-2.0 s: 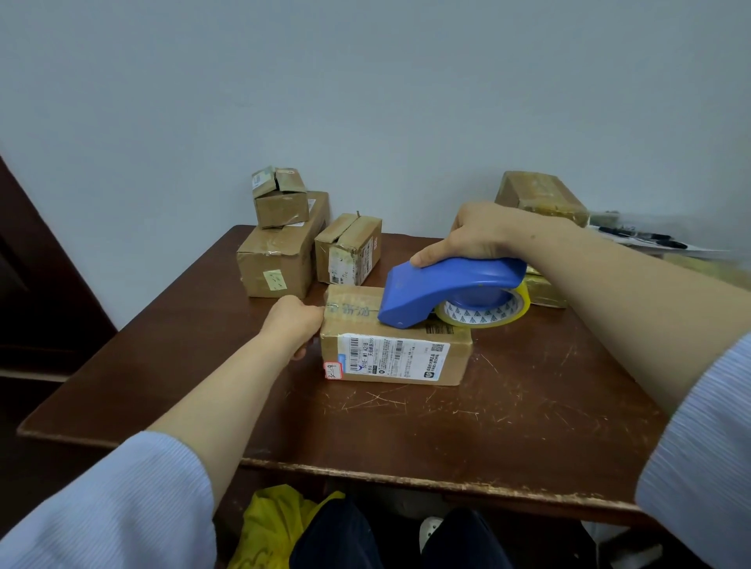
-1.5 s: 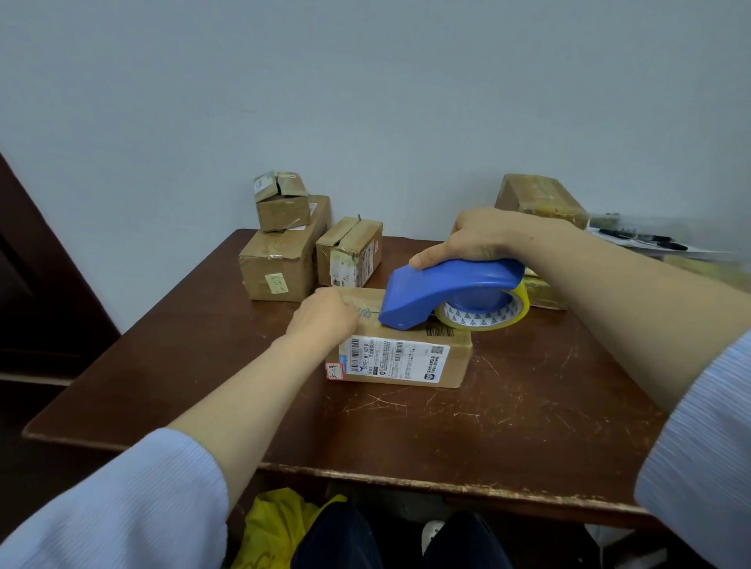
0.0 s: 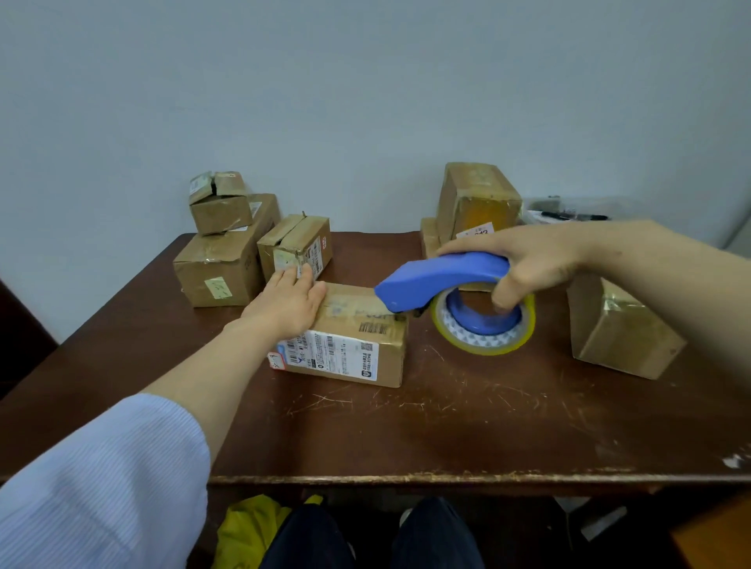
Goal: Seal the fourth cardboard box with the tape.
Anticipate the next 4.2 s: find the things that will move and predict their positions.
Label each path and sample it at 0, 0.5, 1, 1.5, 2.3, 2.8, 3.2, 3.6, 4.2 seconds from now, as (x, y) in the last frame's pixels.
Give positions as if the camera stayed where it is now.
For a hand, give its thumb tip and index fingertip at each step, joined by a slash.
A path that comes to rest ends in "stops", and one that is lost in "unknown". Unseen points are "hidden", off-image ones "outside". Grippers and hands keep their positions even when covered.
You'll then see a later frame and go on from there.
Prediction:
blue tape dispenser with yellowish tape roll: (460, 296) (498, 329) (488, 327) (513, 330) (492, 308) (501, 308) (482, 325) (490, 328) (490, 328)
left hand: (316, 284)/(305, 264) (350, 293)/(305, 264) (409, 304)/(377, 284) (419, 299)/(385, 289) (415, 301)/(395, 289) (422, 308)/(395, 287) (425, 319)/(390, 289) (307, 266)/(292, 254) (282, 282)/(269, 295)
right hand: (487, 309)/(432, 251) (522, 344)/(465, 280) (498, 331)/(452, 281) (542, 347)/(480, 281) (502, 294)/(438, 284) (504, 305)/(459, 280) (468, 334)/(486, 281) (408, 312)/(426, 284) (380, 280)/(397, 265)

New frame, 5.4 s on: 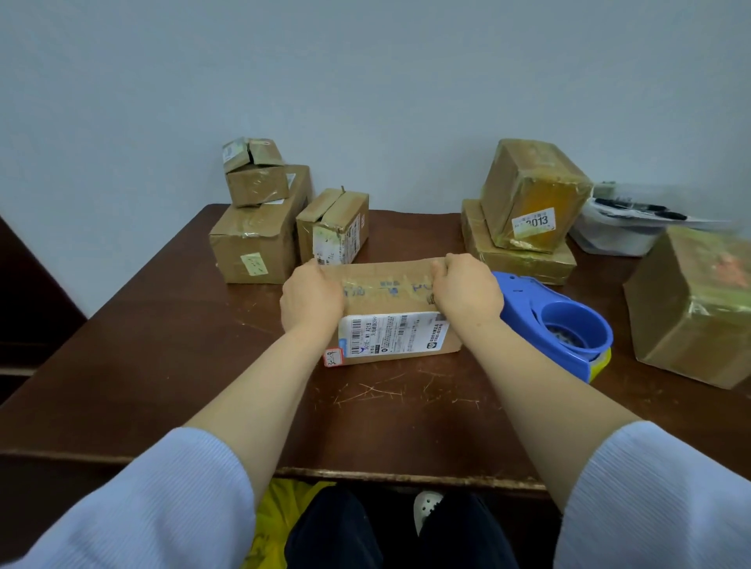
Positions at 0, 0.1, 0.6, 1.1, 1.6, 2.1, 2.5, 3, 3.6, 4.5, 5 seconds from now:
long cardboard box with shipping label and blue print: (390, 311) (388, 312) (384, 316) (381, 319) (385, 319) (388, 319) (397, 328) stops
blue tape dispenser with yellowish tape roll: (554, 326) (554, 326) (554, 326) (554, 326) (554, 326) (536, 329) (567, 293) (582, 292) (580, 299) (534, 355) (519, 354)
left hand: (325, 263)/(323, 272) (346, 264)/(314, 265) (313, 268)/(294, 247) (343, 265)/(324, 225) (348, 285)/(323, 264) (411, 326)/(398, 270) (458, 243)/(467, 244) (503, 224)/(500, 264) (497, 255)/(499, 262) (439, 232)/(431, 238) (436, 250)/(429, 255)
right hand: (451, 270)/(447, 282) (413, 262)/(441, 270) (445, 260)/(441, 276) (408, 268)/(414, 236) (412, 282)/(409, 265) (505, 337)/(564, 331) (567, 317)/(572, 311) (646, 342)/(581, 305) (654, 335)/(586, 314) (532, 322)/(527, 359) (518, 322)/(506, 356)

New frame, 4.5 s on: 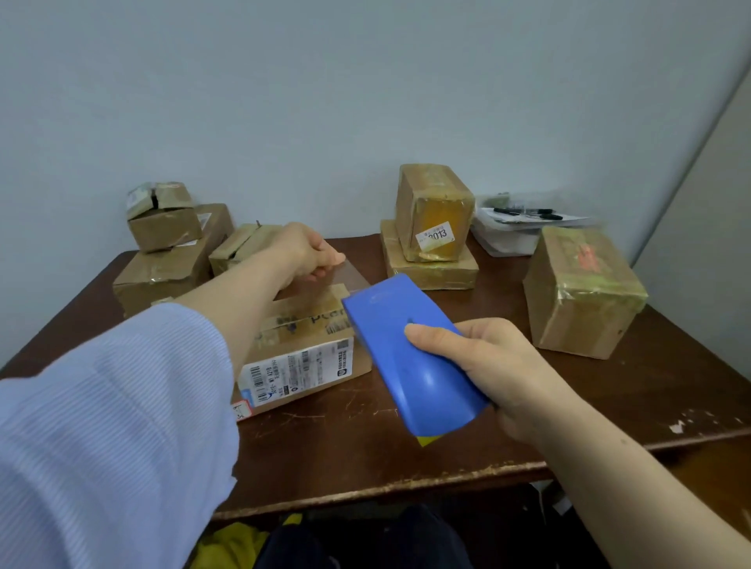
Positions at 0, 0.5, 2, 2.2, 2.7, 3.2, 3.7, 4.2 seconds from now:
blue tape dispenser with yellowish tape roll: (415, 357) (408, 355) (413, 391) (423, 380) (428, 378) (432, 354) (442, 410) (452, 329)
left hand: (344, 255)/(335, 262) (348, 272)/(341, 277) (344, 276)/(340, 289) (343, 277)/(340, 293) (343, 277)/(339, 297) (343, 276)/(340, 297) (342, 276)/(335, 306) (341, 275)/(335, 290)
right hand: (405, 328)/(408, 362) (398, 329)/(396, 362) (366, 426)/(397, 322) (372, 381)/(388, 323) (367, 359)/(390, 339) (374, 348)/(401, 336) (376, 395)/(402, 368) (433, 336)/(458, 276)

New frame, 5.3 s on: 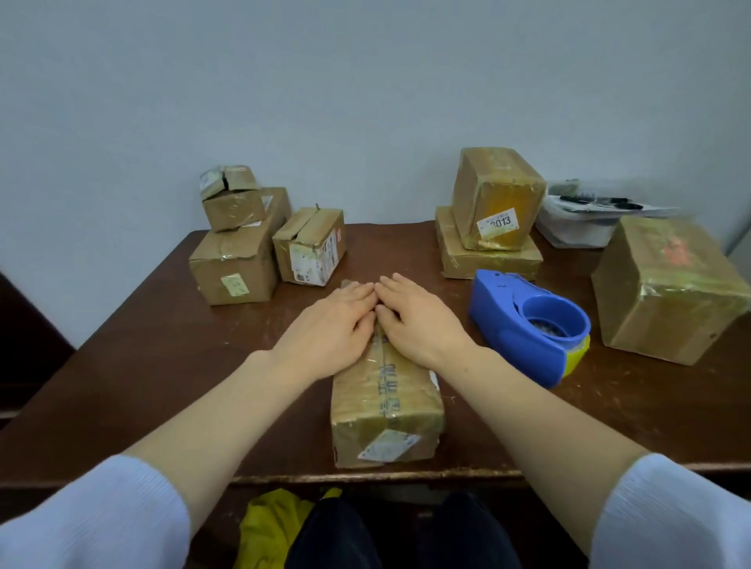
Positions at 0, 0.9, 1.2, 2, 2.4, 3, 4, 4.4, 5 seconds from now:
long cardboard box with shipping label and blue print: (385, 381) (395, 379) (396, 377) (396, 375) (394, 378) (384, 380) (369, 371) (364, 341) (363, 337)
left hand: (374, 308)/(379, 281) (363, 287)/(363, 280) (355, 289)/(352, 281) (354, 286)/(370, 292) (355, 294)/(366, 294) (357, 291)/(362, 284) (358, 323)/(369, 284) (417, 335)/(377, 268) (417, 309)/(395, 267)
right hand: (376, 302)/(370, 275) (379, 281)/(372, 286) (383, 278)/(374, 283) (376, 284)/(382, 297) (389, 293)/(386, 294) (394, 283)/(382, 294) (412, 398)/(363, 317) (470, 298)/(454, 258) (497, 328)/(541, 333)

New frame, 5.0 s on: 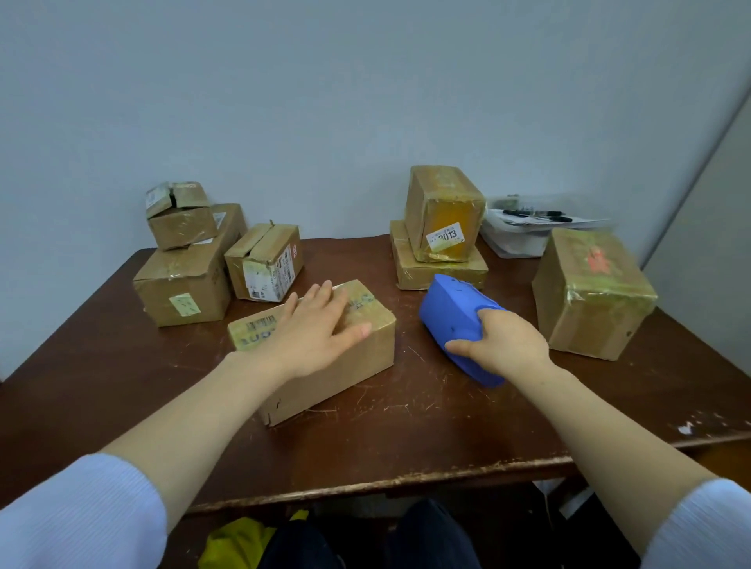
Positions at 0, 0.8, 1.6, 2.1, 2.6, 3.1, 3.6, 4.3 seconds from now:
blue tape dispenser with yellowish tape roll: (467, 326) (446, 314) (451, 318) (443, 313) (445, 326) (425, 333) stops
left hand: (368, 321)/(347, 281) (406, 244)/(432, 246) (400, 241)/(403, 246) (382, 250)/(384, 251) (341, 247)/(336, 223) (349, 258)/(346, 237) (352, 269)/(347, 251) (355, 273)/(352, 272)
right hand: (444, 335)/(483, 338) (462, 360)/(452, 327) (498, 326)/(463, 325) (436, 335)/(441, 324) (429, 303)/(460, 313) (405, 311)/(445, 283) (404, 310)/(440, 284) (406, 313)/(409, 281)

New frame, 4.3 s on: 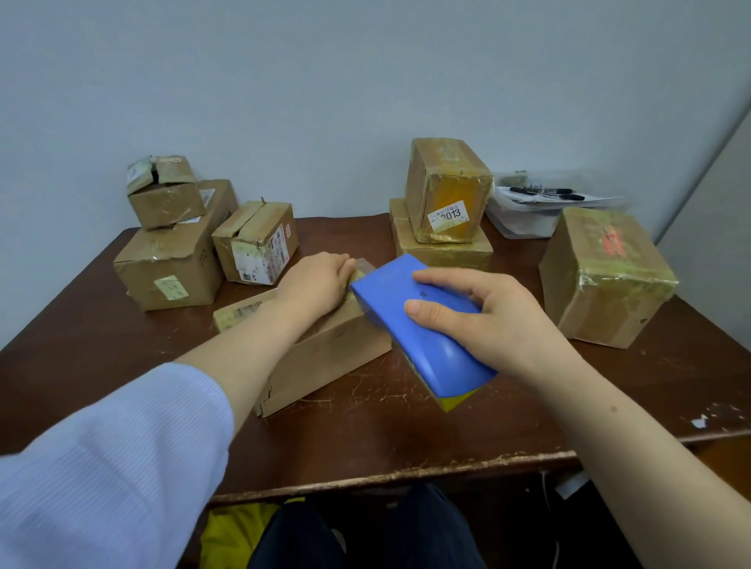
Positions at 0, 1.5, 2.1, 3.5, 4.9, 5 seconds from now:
long cardboard box with shipping label and blue print: (315, 340) (313, 343) (305, 360) (334, 364) (339, 367) (339, 368)
blue tape dispenser with yellowish tape roll: (422, 328) (476, 301) (486, 309) stops
left hand: (351, 255)/(347, 254) (356, 254)/(346, 256) (323, 280)/(309, 299) (284, 255)/(273, 295) (324, 279)/(340, 279) (323, 279)/(341, 281)
right hand: (405, 301)/(408, 265) (453, 328)/(449, 278) (362, 282)/(358, 317) (396, 259)/(391, 282) (355, 275)/(343, 271) (352, 277)/(337, 274)

